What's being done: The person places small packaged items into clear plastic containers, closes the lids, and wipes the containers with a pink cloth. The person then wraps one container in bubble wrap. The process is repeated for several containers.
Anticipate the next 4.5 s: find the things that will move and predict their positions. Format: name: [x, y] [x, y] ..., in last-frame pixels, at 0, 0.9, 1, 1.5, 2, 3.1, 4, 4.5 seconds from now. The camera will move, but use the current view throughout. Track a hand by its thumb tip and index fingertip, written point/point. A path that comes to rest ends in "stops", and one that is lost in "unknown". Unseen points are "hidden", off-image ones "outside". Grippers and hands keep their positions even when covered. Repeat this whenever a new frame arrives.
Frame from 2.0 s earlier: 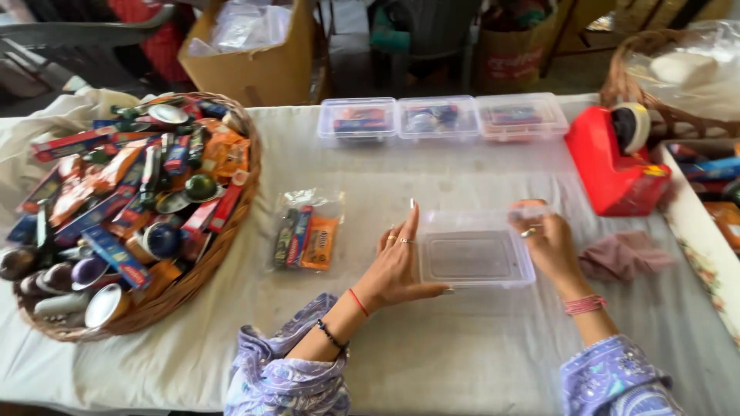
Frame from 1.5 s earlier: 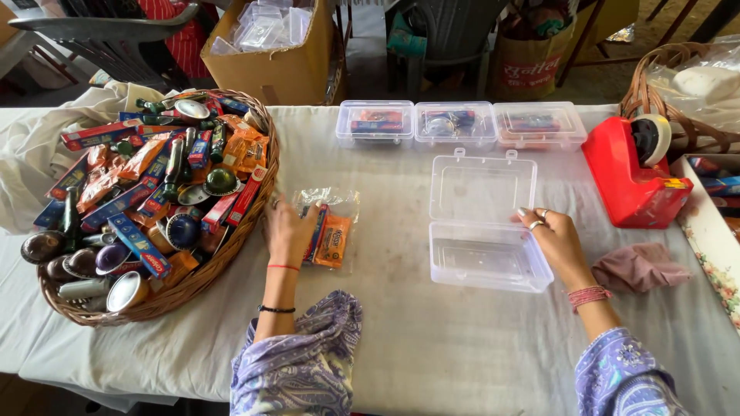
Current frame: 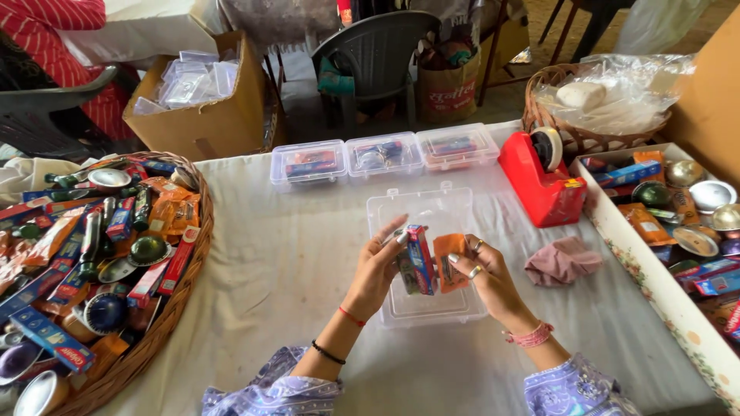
clear pouch of toiletries: [430, 257] [435, 272] [432, 271] [429, 270] [424, 275] [421, 288] stops
left hand: [401, 235]/[409, 217] [396, 246]/[409, 243] [392, 245]/[400, 240] [391, 251]/[395, 225] [389, 246]/[395, 240] [420, 259]/[424, 249] [410, 287]/[399, 255] [348, 250]/[372, 239]
right hand: [456, 256]/[448, 249] [476, 247]/[469, 240] [476, 248]/[480, 232] [467, 259]/[461, 233] [465, 256]/[458, 249] [462, 285]/[458, 265] [457, 271]/[461, 236] [489, 237]/[472, 252]

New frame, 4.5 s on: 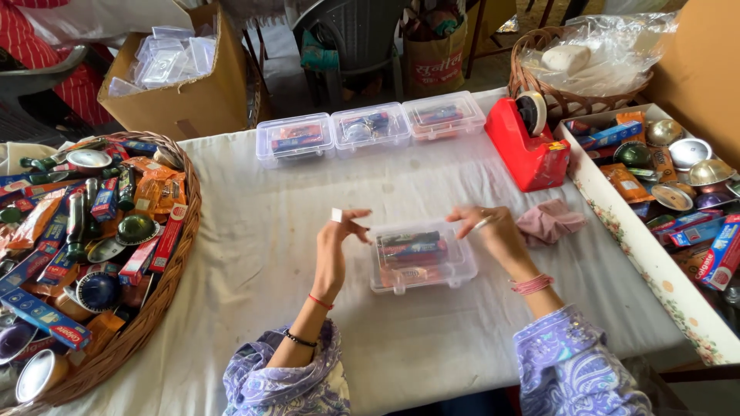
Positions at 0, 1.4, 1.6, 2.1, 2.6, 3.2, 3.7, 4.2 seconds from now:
clear plastic container with hinged lid: [422, 255] [403, 222] [406, 223] [416, 259] [386, 233] [369, 230] stops
clear pouch of toiletries: [414, 258] [400, 222] [403, 223] [413, 260] [387, 235] [366, 235] stops
left hand: [340, 220]/[364, 209] [377, 221]/[383, 200] [380, 235]/[378, 201] [398, 303]/[393, 241] [384, 278]/[367, 227] [346, 262]/[307, 239] unknown
right hand: [479, 203]/[463, 219] [430, 222]/[435, 219] [434, 225]/[435, 217] [446, 299]/[444, 259] [492, 359]/[520, 320] outside [619, 384]/[618, 381] outside/[711, 415]

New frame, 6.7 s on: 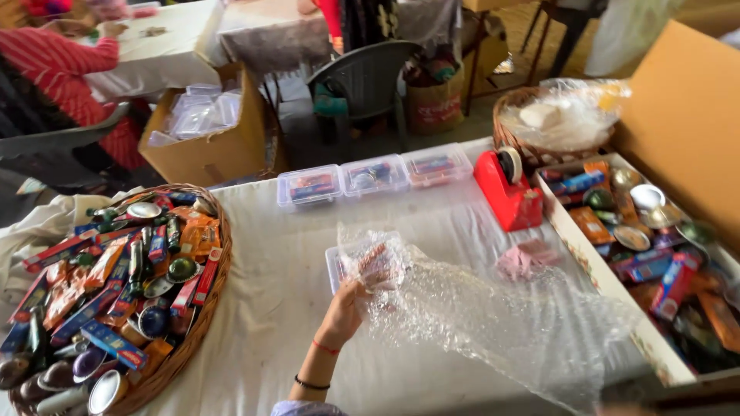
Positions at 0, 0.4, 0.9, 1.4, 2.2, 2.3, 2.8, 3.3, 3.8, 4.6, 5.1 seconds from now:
sheet of bubble wrap: [480, 318] [407, 305] [404, 272] [390, 278] [394, 312] [391, 306] [396, 283] [392, 288] [393, 288] [399, 285] [404, 283]
left hand: [365, 289]/[379, 251] [349, 267]/[368, 240] [320, 254]/[332, 267] [291, 247]/[305, 254] [289, 263]/[293, 272] [288, 260]/[291, 270] [329, 271]/[317, 252] [390, 308]/[399, 296] [387, 309]/[390, 301] [406, 317]/[410, 308] [414, 338]/[418, 333]
right hand: outside/[674, 372] [424, 269]/[421, 271] [431, 236]/[435, 229] [442, 328]/[438, 314] [430, 302]/[438, 271] [422, 301]/[435, 271] [448, 260]/[456, 261] [452, 251]/[456, 259] [455, 249]/[464, 234] [431, 246]/[436, 249] [430, 248]/[439, 244]

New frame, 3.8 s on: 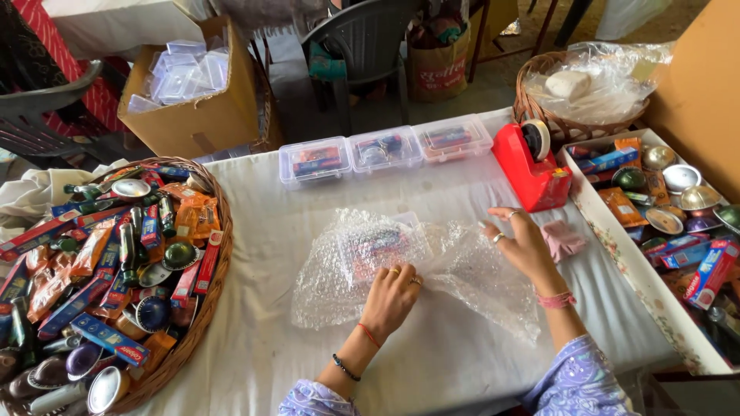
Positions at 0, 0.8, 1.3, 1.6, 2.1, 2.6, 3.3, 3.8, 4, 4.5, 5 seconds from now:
sheet of bubble wrap: [416, 266] [423, 263] [428, 261] [428, 259] [449, 277] [441, 265] [401, 256] [405, 266] [406, 271] stops
left hand: [410, 288]/[414, 279] [433, 297]/[437, 287] [443, 318]/[449, 313] [427, 296]/[435, 272] [421, 298]/[445, 272] [414, 282]/[431, 262] [412, 288]/[412, 281] [411, 289]/[416, 281] [409, 290]/[418, 284] [407, 292]/[418, 285] [416, 294]/[425, 284]
right hand: [483, 227]/[491, 211] [455, 223]/[461, 226] [454, 225]/[462, 220] [462, 274]/[460, 242] [490, 345]/[489, 331] [470, 317]/[470, 312] [427, 310]/[427, 300] [467, 324]/[468, 299] [493, 306]/[485, 289] [437, 332]/[429, 318] [441, 336]/[441, 331]

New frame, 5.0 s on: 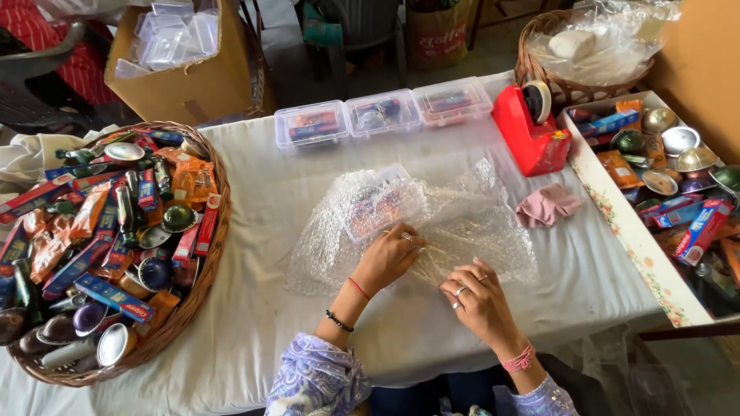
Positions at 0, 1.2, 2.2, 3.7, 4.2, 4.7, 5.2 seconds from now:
sheet of bubble wrap: [414, 231] [414, 235] [425, 244] [428, 254] [416, 247] [419, 251] [427, 255]
left hand: [419, 253]/[428, 243] [438, 260]/[440, 239] [404, 308]/[402, 295] [394, 196]/[389, 175] [385, 215]/[383, 201] [398, 210]/[395, 195] [397, 210]/[401, 201]
right hand: [443, 291]/[443, 286] [473, 259]/[479, 219] [418, 271]/[408, 238] [425, 275]/[418, 244] [406, 205]/[403, 178] [413, 199]/[413, 201] [416, 199]/[417, 204]

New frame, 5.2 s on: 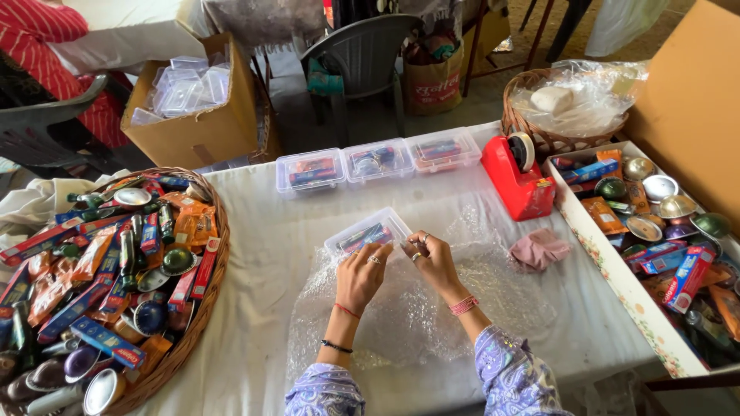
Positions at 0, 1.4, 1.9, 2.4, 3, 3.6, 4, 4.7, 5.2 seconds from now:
sheet of bubble wrap: [414, 300] [410, 294] [410, 294] [410, 294] [407, 301] [409, 298] [404, 300] [403, 297] [395, 302]
left hand: [385, 254]/[388, 246] [351, 354]/[356, 340] unknown
right hand: [404, 243]/[405, 247] outside/[657, 400] unknown

